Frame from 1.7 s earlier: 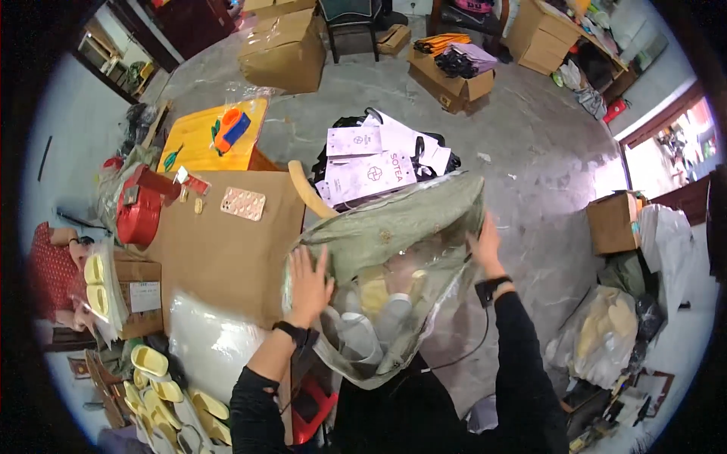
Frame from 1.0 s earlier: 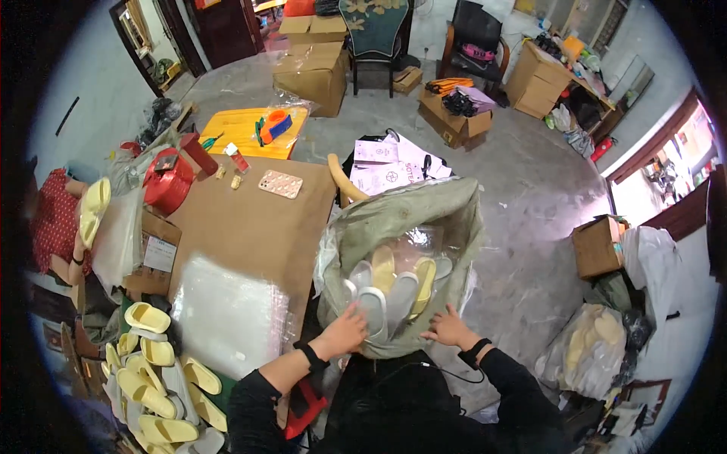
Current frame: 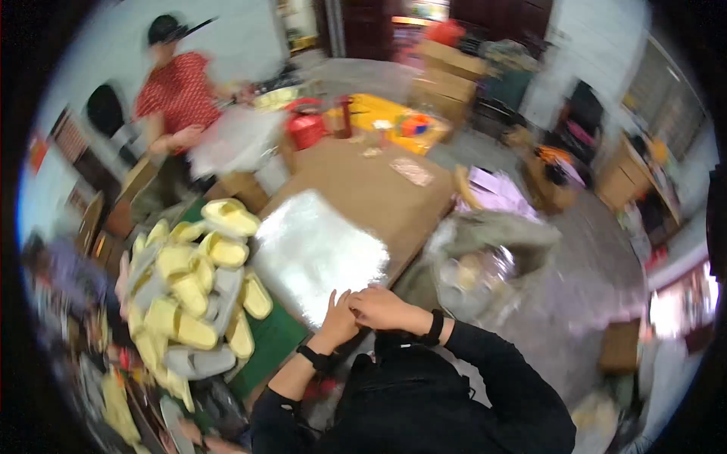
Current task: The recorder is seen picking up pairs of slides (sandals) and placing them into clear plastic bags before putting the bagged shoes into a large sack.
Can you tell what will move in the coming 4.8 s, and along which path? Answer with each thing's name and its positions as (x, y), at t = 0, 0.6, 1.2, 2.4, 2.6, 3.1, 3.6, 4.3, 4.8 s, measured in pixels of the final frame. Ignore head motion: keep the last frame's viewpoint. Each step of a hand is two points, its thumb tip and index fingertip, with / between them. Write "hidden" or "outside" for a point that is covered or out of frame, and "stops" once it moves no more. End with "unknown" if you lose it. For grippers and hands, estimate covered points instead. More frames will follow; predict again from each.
yellow slide sandal: (182, 323) (182, 323) (186, 321) (260, 269) (300, 282) (312, 280) stops
yellow slide sandal: (182, 278) (182, 278) (182, 278) (314, 258) (337, 262) (334, 256) stops
left hand: (362, 320)/(362, 304) (317, 346)/(307, 338) (206, 331)/(195, 339) (264, 286)/(265, 280) (302, 295)/(302, 291) (322, 322)/(323, 320) (393, 415)/(403, 415) (425, 430)/(425, 429) (344, 416)/(347, 417)
right hand: (358, 321)/(352, 307) (321, 327)/(310, 321) (322, 326)/(316, 318) (320, 250)/(321, 248) (342, 253)/(346, 250) (351, 261)/(346, 254) (361, 252)/(358, 252) (336, 269)/(333, 269) (324, 301)/(318, 299)

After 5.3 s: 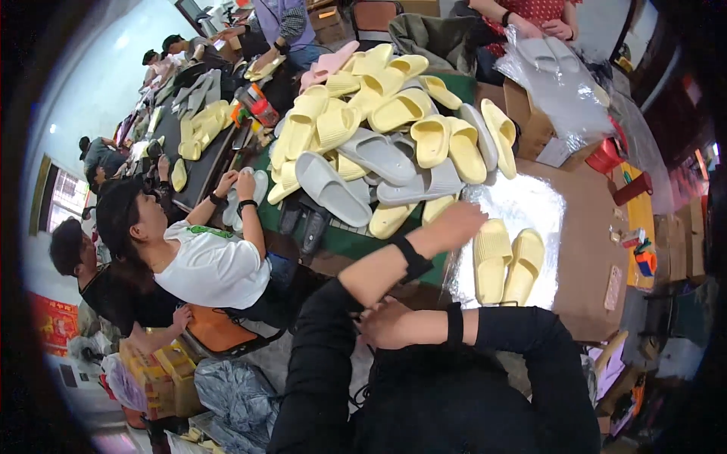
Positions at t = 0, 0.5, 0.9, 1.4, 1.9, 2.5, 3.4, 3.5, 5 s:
yellow slide sandal: (492, 261) (493, 262) (488, 260) (507, 259) (507, 309) (502, 317) (503, 317) (504, 315) (494, 251)
yellow slide sandal: (524, 267) (525, 269) (523, 262) (537, 252) (523, 294) (516, 306) (514, 303) (515, 300) (528, 267)
clear plastic bag: hidden hidden hidden hidden hidden hidden (511, 241) (512, 240) (510, 262)
left hand: (472, 226)/(477, 222) (478, 295)/(485, 288) (466, 295)/(475, 276) (475, 292)/(485, 282) (478, 299)/(487, 282) (467, 287)/(478, 280) (480, 271)/(496, 255) (482, 271)/(498, 255) (484, 303)/(499, 284)
right hand: (363, 344)/(358, 319) (512, 288)/(512, 277) (497, 268)/(503, 255) (519, 265)/(519, 259) (522, 308)/(521, 300) (526, 324)/(521, 315) (517, 314)/(513, 309) (517, 312)/(514, 307) (498, 269)/(506, 265)

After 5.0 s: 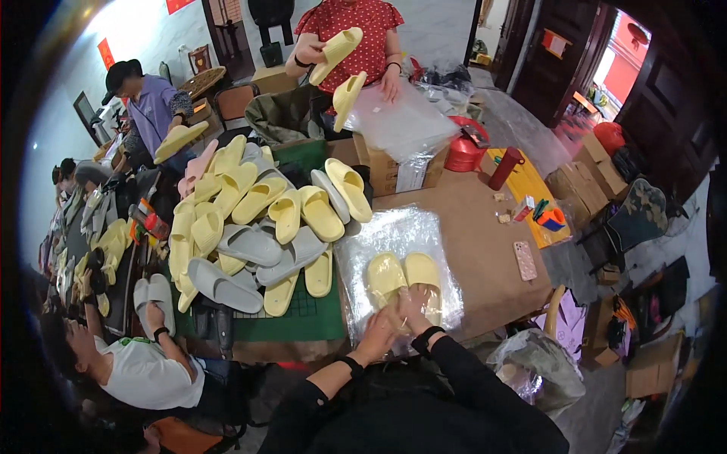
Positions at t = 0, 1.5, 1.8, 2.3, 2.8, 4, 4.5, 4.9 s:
yellow slide sandal: (386, 286) (381, 274) (381, 274) (422, 269) (462, 259) stops
yellow slide sandal: (424, 286) (414, 266) (414, 266) (447, 259) (487, 255) stops
clear plastic bag: (403, 289) (398, 279) (396, 279) (437, 266) (476, 268) stops
left hand: (395, 334)/(399, 313) (377, 339)/(374, 311) (381, 333)/(385, 310) (381, 317)/(362, 299) (358, 314)/(352, 306) (355, 302)/(343, 293) (305, 261)/(296, 252) (233, 299)/(210, 303)
right hand: (397, 300)/(404, 293) (395, 330)/(396, 322) (386, 339)/(387, 312) (468, 238)/(467, 227) (484, 284)/(493, 282) (427, 313)/(430, 317) (420, 308)/(435, 292) (382, 318)/(385, 302)

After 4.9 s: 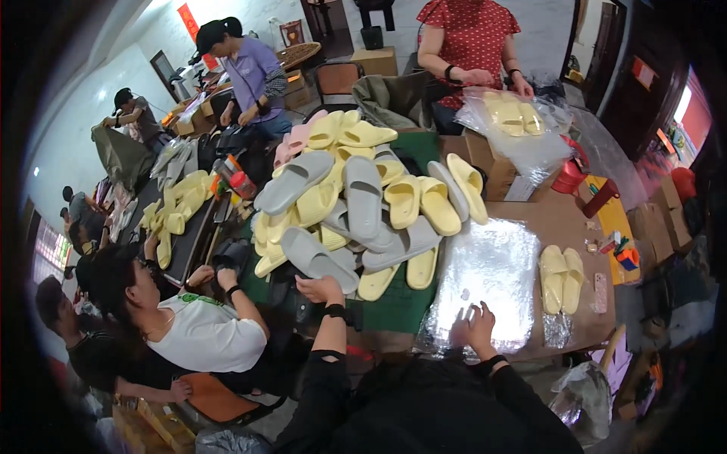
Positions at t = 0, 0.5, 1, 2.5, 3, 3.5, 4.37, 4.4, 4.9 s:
gray slide sandal: (294, 182) (294, 182) (294, 182) (515, 272) (504, 297) (497, 295) (502, 292) (507, 291) (493, 352)
gray slide sandal: (362, 197) (362, 197) (362, 197) (478, 228) (467, 272) (467, 282) (474, 286) (482, 288) (497, 382)
left hand: (320, 276)/(294, 275) (299, 248)/(282, 250) (273, 207)/(266, 203) (455, 263)/(448, 264) (460, 297)/(455, 295) (441, 339)/(454, 333) (434, 338)/(452, 332) (436, 336)/(454, 331) (450, 332)/(456, 325)
right hand: (466, 322)/(473, 306) (463, 325)/(471, 310) (474, 331)/(485, 318) (522, 283)/(524, 268) (512, 300)/(521, 292) (510, 303)/(522, 290) (484, 298)/(495, 286) (490, 299)/(501, 287) (516, 385)/(507, 374)

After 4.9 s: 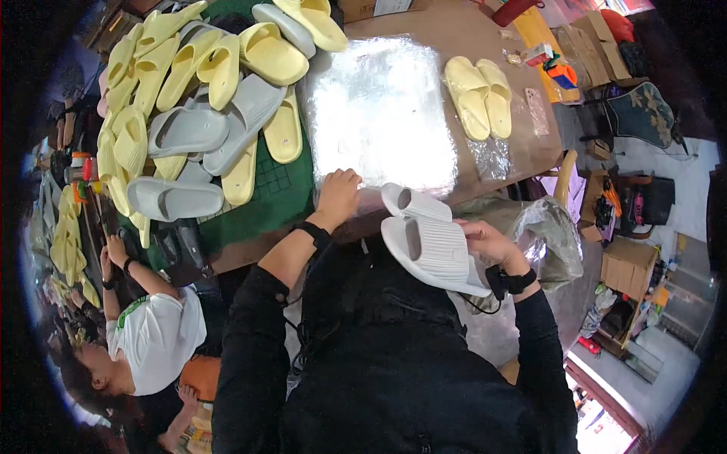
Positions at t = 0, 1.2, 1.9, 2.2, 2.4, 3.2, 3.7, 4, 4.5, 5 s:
gray slide sandal: (418, 207) (417, 176) (459, 143) (439, 106) (422, 114) (458, 136) (459, 80) (528, 39) (493, 74) (493, 74)
gray slide sandal: (434, 255) (428, 218) (422, 164) (394, 121) (380, 133) (431, 170) (431, 102) (492, 37) (461, 65) (461, 65)
clear plastic bag: (381, 125) (385, 109) (426, 147) (425, 124) (412, 132) (443, 157) (444, 90) (516, 48) (482, 88) (482, 88)
left hand: (356, 195)/(359, 184) (355, 161)/(350, 164) (427, 194)/(439, 185) (450, 204)/(465, 198) (428, 170)/(435, 162) (448, 157)/(455, 147) (368, 137)/(366, 118) (270, 136)/(261, 129) (174, 169)/(166, 179) (142, 166)/(142, 164)
right hand: (461, 249)/(444, 237) (448, 209)/(433, 201) (438, 173)/(443, 165) (411, 131)/(415, 113) (400, 157)/(400, 127) (458, 179)/(459, 178) (515, 76)/(515, 72) (530, 64)/(529, 54) (469, 131)/(473, 116) (424, 166)/(422, 151)

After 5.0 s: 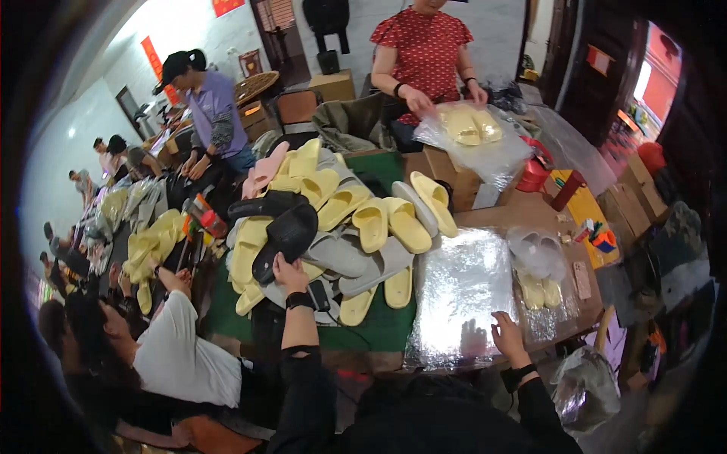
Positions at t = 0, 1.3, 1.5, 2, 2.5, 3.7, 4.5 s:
black slide sandal: (285, 242) (540, 303) (537, 313) (545, 326) (529, 315) (506, 302) (506, 371)
black slide sandal: (265, 207) (440, 272) (436, 283) (427, 305) (423, 319) (443, 315) (467, 355)
left hand: (273, 259)/(270, 257) (435, 298)/(429, 283) (444, 323)/(443, 317) (451, 332)/(445, 326) (437, 318)/(433, 320) (427, 357)/(443, 353) (438, 340)/(453, 318)
right hand: (491, 326)/(490, 315) (527, 295)/(522, 279) (518, 294)/(506, 292) (509, 302)/(494, 305) (506, 292)/(501, 292) (453, 316)/(461, 310) (506, 375)/(496, 371)

